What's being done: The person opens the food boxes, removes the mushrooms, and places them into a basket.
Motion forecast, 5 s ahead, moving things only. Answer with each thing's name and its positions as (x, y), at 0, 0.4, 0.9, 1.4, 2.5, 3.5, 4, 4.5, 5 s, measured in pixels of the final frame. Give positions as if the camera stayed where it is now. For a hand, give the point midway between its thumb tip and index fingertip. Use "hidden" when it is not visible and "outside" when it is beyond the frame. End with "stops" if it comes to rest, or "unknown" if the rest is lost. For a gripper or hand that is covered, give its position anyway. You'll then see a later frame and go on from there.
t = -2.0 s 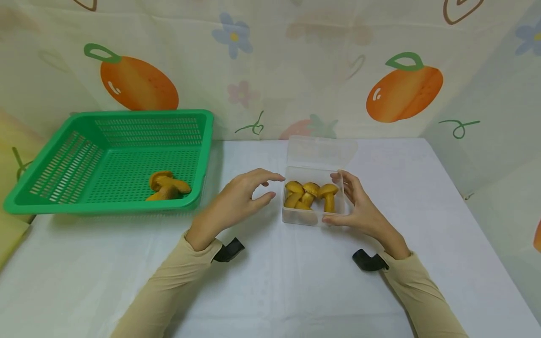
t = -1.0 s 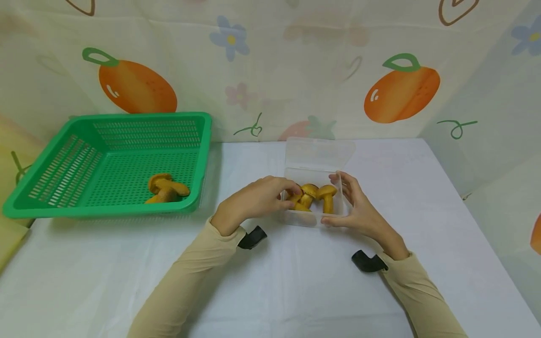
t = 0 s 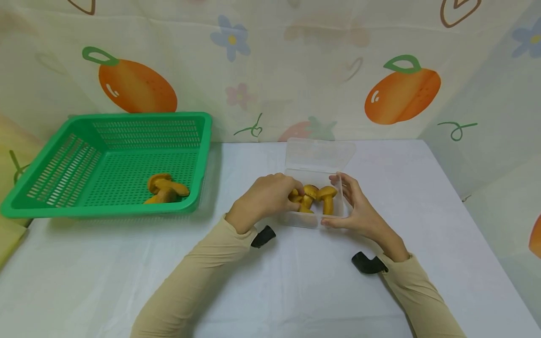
yellow-brown mushroom: (299, 202) (302, 198) (291, 188) (290, 195) (276, 196) (228, 178) (195, 163) (180, 157) (176, 163)
left hand: (296, 203) (295, 193) (287, 180) (286, 188) (271, 194) (223, 176) (192, 160) (175, 154) (171, 159)

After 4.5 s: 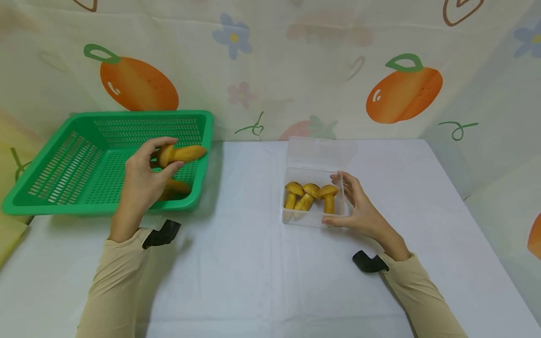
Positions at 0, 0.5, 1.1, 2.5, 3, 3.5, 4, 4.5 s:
left hand: (176, 152) (173, 157) (170, 157) (201, 161) (239, 176) (270, 182) (290, 185) (309, 191)

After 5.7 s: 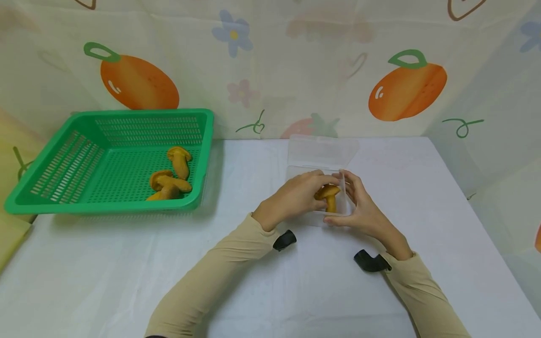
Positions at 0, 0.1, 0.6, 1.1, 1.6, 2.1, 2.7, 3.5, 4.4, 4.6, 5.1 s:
yellow-brown mushroom: (330, 197) (329, 197) (326, 197) (320, 196) (306, 187) (287, 189) (272, 188) (230, 172) (170, 156) (163, 157) (158, 162)
left hand: (327, 195) (326, 197) (324, 196) (315, 196) (300, 188) (283, 191) (268, 189) (226, 174) (166, 156) (159, 158) (154, 162)

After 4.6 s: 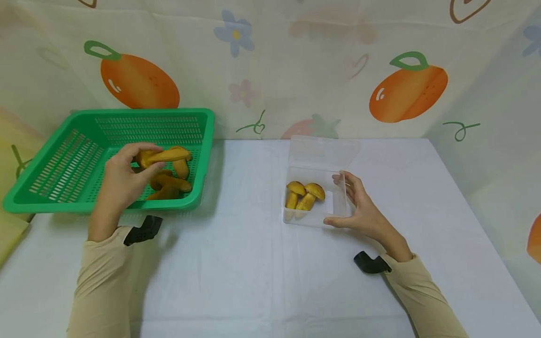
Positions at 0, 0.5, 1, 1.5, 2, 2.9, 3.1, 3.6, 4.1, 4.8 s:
left hand: (159, 157) (154, 162) (151, 160) (155, 159) (169, 160) (208, 170) (215, 173) (251, 187) (278, 187) (293, 188)

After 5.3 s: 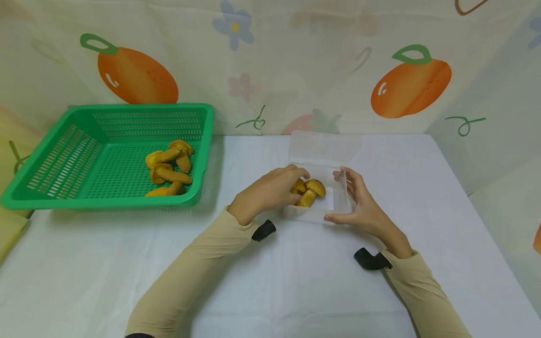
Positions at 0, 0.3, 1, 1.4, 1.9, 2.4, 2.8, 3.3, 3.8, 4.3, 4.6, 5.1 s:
yellow-brown mushroom: (298, 190) (299, 191) (299, 190) (300, 190) (302, 192) (298, 191) (299, 188) (297, 184) (292, 189) (291, 190) (288, 189) (277, 184)
left hand: (300, 188) (298, 188) (295, 189) (295, 191) (297, 188) (295, 191) (294, 187) (293, 178) (290, 184) (282, 188) (279, 189) (272, 186)

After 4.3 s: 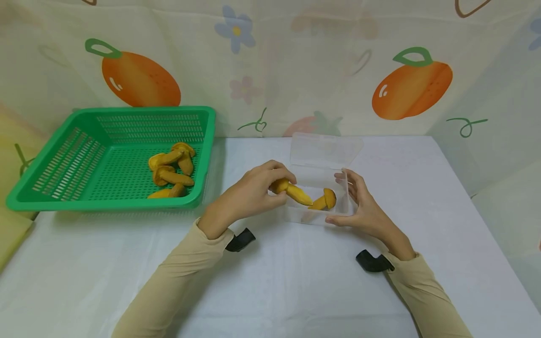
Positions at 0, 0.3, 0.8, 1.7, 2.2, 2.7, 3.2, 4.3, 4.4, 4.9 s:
yellow-brown mushroom: (292, 192) (289, 191) (278, 186) (227, 173) (194, 164) (171, 165) (157, 173) (151, 178) stops
left hand: (283, 189) (280, 191) (273, 188) (222, 173) (189, 165) (166, 165) (151, 173) (142, 176) stops

